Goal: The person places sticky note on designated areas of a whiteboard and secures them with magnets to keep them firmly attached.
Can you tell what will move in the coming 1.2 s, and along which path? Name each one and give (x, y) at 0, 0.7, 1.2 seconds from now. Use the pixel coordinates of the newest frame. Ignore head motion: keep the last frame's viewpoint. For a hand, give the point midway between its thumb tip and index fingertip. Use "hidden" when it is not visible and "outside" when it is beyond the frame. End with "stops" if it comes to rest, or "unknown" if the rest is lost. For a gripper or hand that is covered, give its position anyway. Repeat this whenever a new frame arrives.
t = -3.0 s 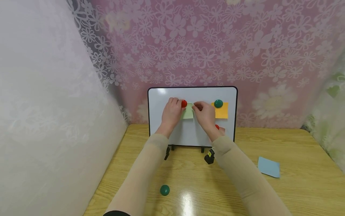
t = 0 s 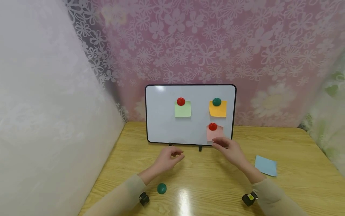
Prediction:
left hand: (188, 154) (178, 162) (170, 167)
right hand: (216, 142) (237, 147) (252, 150)

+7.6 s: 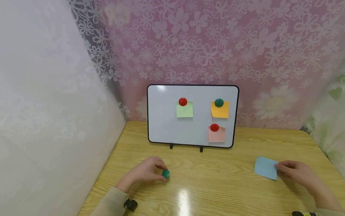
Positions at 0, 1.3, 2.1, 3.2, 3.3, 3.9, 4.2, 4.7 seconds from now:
blue sticky note: (266, 168) (236, 163) (214, 158) (195, 150) (193, 148) (188, 143) (187, 142) (186, 140)
round green magnet: (165, 174) (172, 167) (178, 165) (184, 159) (184, 159) (183, 150) (183, 148) (183, 144)
left hand: (171, 176) (176, 168) (183, 167) (189, 161) (189, 160) (188, 152) (188, 150) (188, 146)
right hand: (279, 164) (250, 159) (226, 155) (206, 146) (206, 145) (199, 140) (198, 138) (197, 137)

